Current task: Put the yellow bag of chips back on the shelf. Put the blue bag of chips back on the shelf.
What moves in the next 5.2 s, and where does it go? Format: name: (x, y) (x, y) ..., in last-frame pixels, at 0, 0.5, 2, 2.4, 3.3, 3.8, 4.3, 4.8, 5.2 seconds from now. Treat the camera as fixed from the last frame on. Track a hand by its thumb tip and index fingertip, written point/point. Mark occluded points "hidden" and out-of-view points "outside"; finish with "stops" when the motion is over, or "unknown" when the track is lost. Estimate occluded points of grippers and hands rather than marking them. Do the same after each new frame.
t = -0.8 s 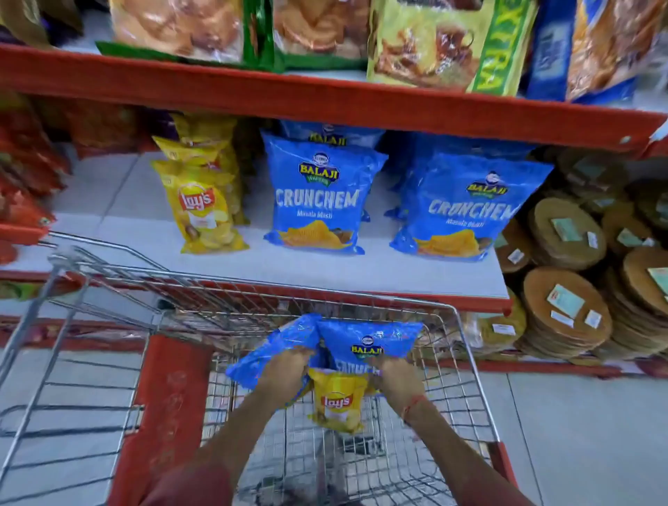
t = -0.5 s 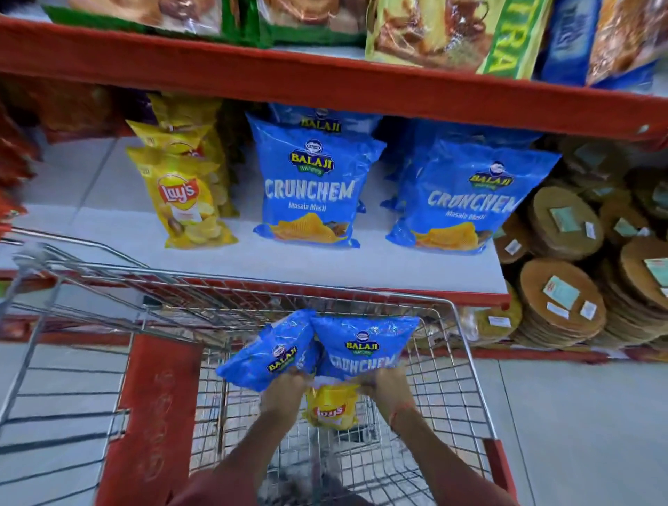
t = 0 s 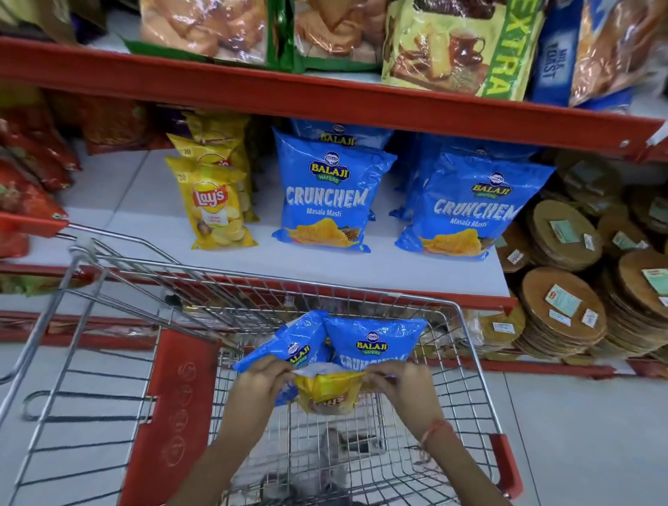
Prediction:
yellow Lay's chips bag: (328, 390) (271, 258) (238, 236) stops
blue Balaji Crunchem chips bag: (289, 352) (289, 352) (281, 357) (279, 366) (268, 319) (380, 225) (376, 236) (383, 232) (383, 232)
blue Balaji Crunchem chips bag: (373, 348) (373, 348) (373, 348) (373, 348) (373, 348) (373, 348) (373, 348) (369, 352) (368, 362)
left hand: (293, 371)/(294, 375) (206, 234)/(206, 227) (250, 369)/(245, 349) (238, 373)/(242, 365) (195, 282)/(200, 272) (305, 178)/(305, 170) (315, 201)/(308, 184) (335, 326)/(335, 307) (315, 337)/(333, 315)
right hand: (364, 380)/(364, 375) (319, 227)/(317, 224) (320, 323)/(295, 307) (326, 353)/(310, 334) (348, 286)/(330, 259) (443, 188)/(438, 167) (426, 207)/(427, 189) (400, 346)/(402, 318) (406, 346)/(407, 329)

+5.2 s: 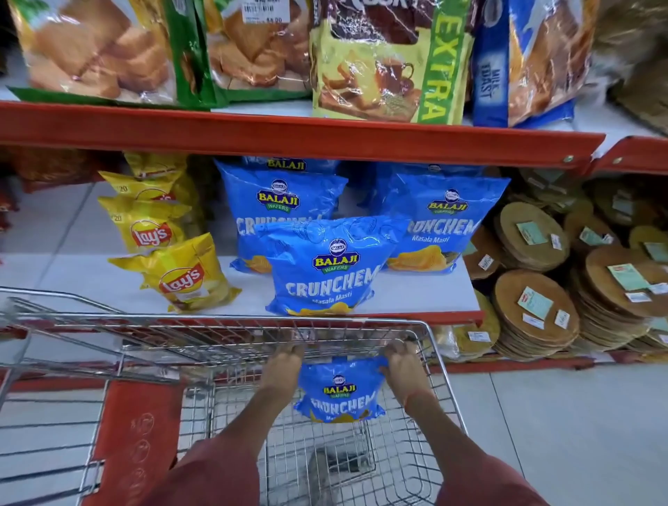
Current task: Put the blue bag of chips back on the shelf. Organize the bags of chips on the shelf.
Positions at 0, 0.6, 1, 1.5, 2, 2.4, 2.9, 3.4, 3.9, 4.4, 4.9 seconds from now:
yellow Lay's chips bag: (183, 276) (183, 276) (183, 276) (183, 276) (183, 276) (183, 276) (143, 275) (128, 286) stops
blue Balaji Crunchem chips bag: (327, 267) (327, 267) (327, 267) (327, 267) (335, 273) (339, 269) (339, 269) (339, 269) (323, 273) (279, 272) (285, 273)
blue Balaji Crunchem chips bag: (340, 390) (345, 393) (414, 315) (458, 270) stops
left hand: (282, 371)/(301, 345) (284, 360)/(288, 362) (349, 269)/(346, 269) (420, 229)/(420, 228) (336, 239)/(335, 223) (153, 266)/(158, 239) (88, 243)/(105, 236) (186, 240)/(183, 215) (257, 229)/(252, 225) (208, 212)/(205, 212) (288, 208)/(293, 186)
right hand: (378, 370)/(379, 352) (406, 371)/(412, 369) (513, 266)/(518, 263) (548, 230)/(542, 224) (408, 212)/(401, 198) (234, 233)/(229, 223) (192, 230)/(189, 229) (234, 238)/(228, 211) (400, 229)/(385, 210) (352, 221)/(343, 208) (382, 226)/(384, 203)

